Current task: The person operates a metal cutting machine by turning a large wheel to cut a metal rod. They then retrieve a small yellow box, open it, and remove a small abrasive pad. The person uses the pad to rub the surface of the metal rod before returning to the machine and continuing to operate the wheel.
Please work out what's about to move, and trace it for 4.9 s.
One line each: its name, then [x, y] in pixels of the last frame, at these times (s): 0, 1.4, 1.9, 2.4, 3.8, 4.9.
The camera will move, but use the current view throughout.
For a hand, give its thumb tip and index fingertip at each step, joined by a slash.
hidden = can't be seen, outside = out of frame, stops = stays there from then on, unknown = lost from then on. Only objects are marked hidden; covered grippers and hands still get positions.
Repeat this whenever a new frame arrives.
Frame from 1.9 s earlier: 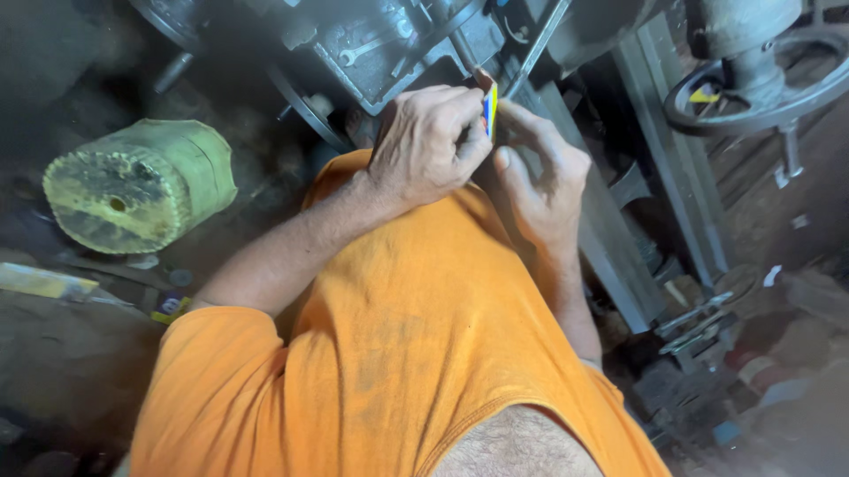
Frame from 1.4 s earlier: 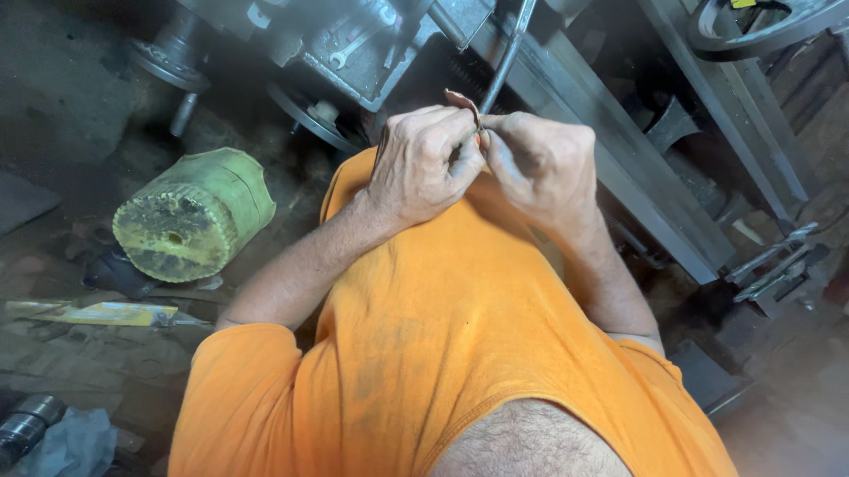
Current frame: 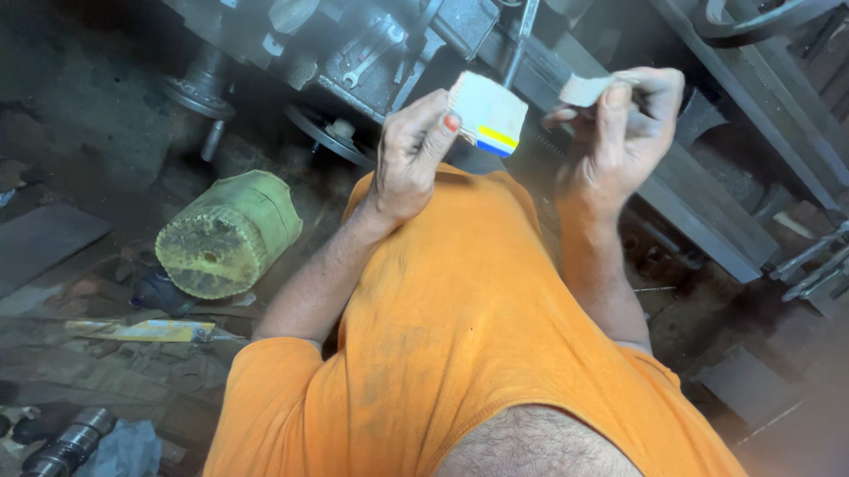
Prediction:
small cardboard packet with yellow and blue stripes: [487, 114] [477, 100] [491, 104] [479, 126] [504, 162] [578, 56]
torn cardboard flap: [586, 90] [511, 106] [540, 100] hidden hidden hidden
left hand: [457, 115]/[468, 123] [473, 125]/[451, 95] [479, 127]/[455, 96] [483, 143]/[489, 139] [482, 156]/[478, 155] [596, 37]/outside
right hand: [609, 92]/[609, 91] [499, 123]/[501, 113] [517, 117]/[529, 116] [487, 135]/[502, 119] [521, 150]/[531, 150] [595, 56]/[607, 22]

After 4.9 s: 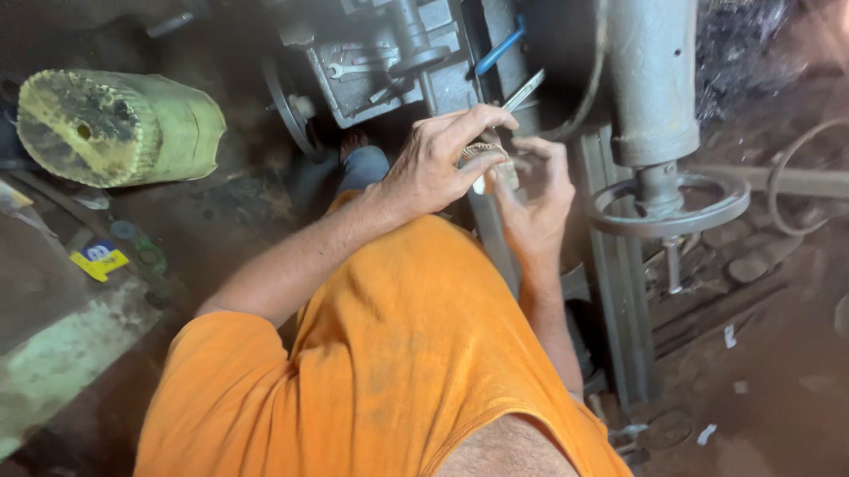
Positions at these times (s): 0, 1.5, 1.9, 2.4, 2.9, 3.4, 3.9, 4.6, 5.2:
small cardboard packet with yellow and blue stripes: [487, 159] outside outside [518, 47] [486, 87] [487, 84] [495, 75] [498, 95] outside
large steel drill bit: hidden outside [480, 3] [489, 44] [461, 95] [468, 86] [474, 76] [479, 89] outside
left hand: [503, 154]/[506, 123] [476, 14]/outside [468, 23]/outside [478, 77]/[499, 7] [459, 102]/[477, 66] [464, 92]/[483, 58] [466, 76]/[496, 62] [482, 116]/[497, 83] outside
right hand: [499, 169]/[517, 152] outside [535, 13]/outside [500, 40]/[506, 23] [469, 106]/[489, 83] [489, 90]/[474, 94] [485, 91]/[508, 91] [498, 96]/[503, 80] [637, 16]/outside

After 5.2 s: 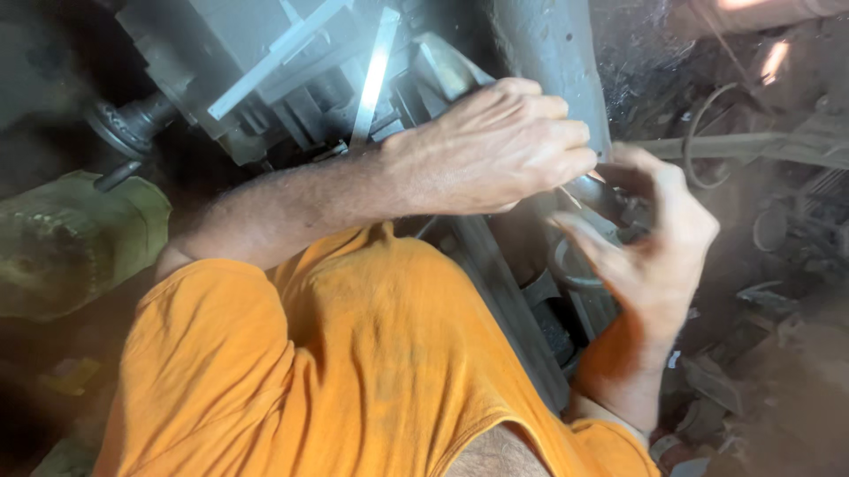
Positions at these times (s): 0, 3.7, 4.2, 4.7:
right hand: [560, 208]/[612, 161] outside outside outside

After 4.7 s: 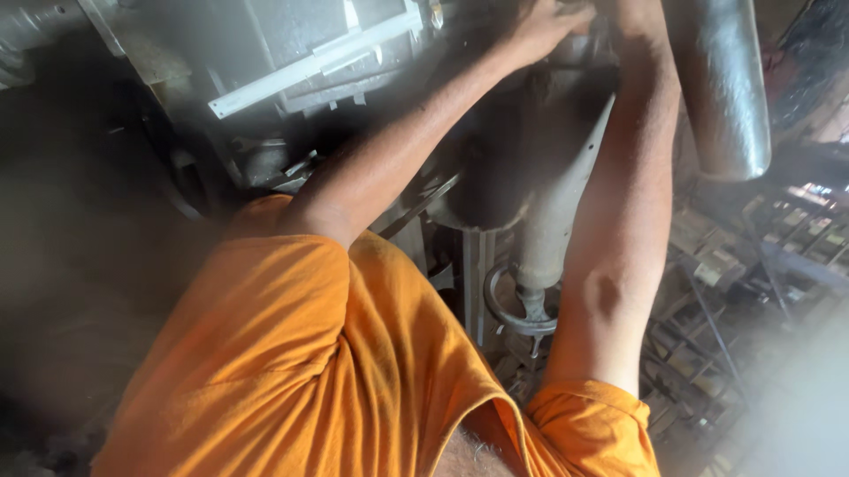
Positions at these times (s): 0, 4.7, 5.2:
right hand: outside [626, 78]/[642, 59] [606, 294]/[626, 278]

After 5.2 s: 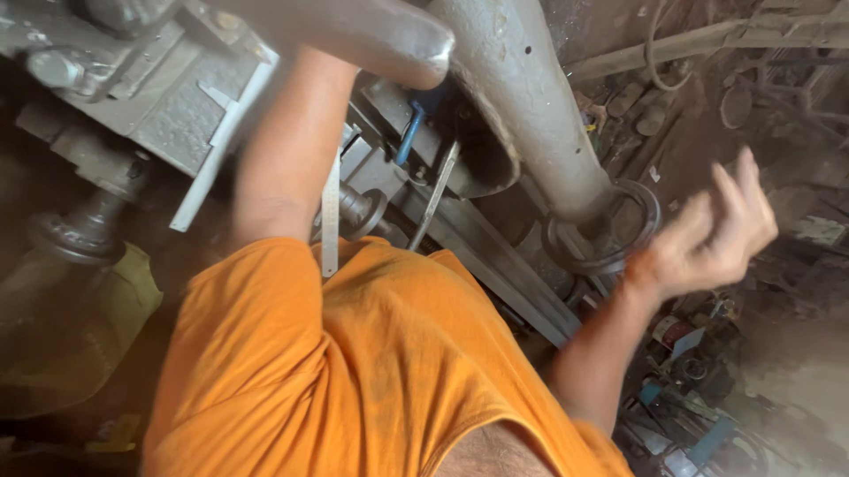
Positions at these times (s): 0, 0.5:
right hand: [695, 197]/[714, 166] [623, 246]/[668, 225]

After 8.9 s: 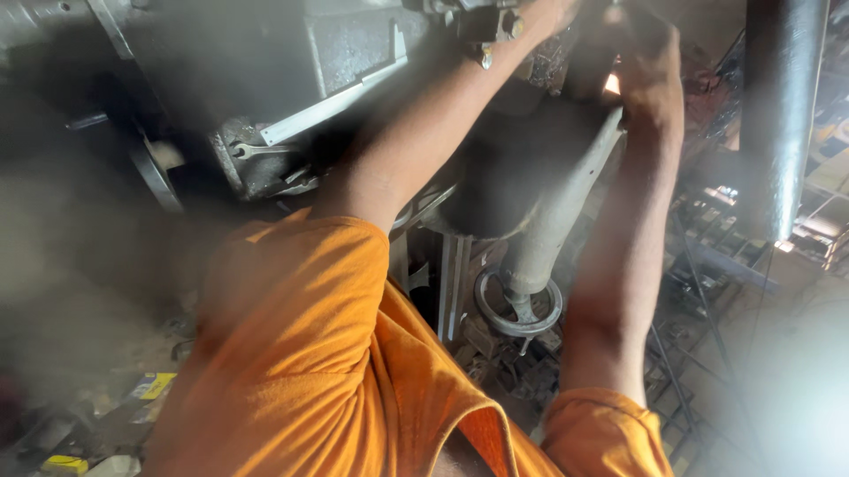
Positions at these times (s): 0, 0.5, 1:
right hand: [619, 37]/[640, 11] [631, 17]/[641, 13] [665, 5]/outside

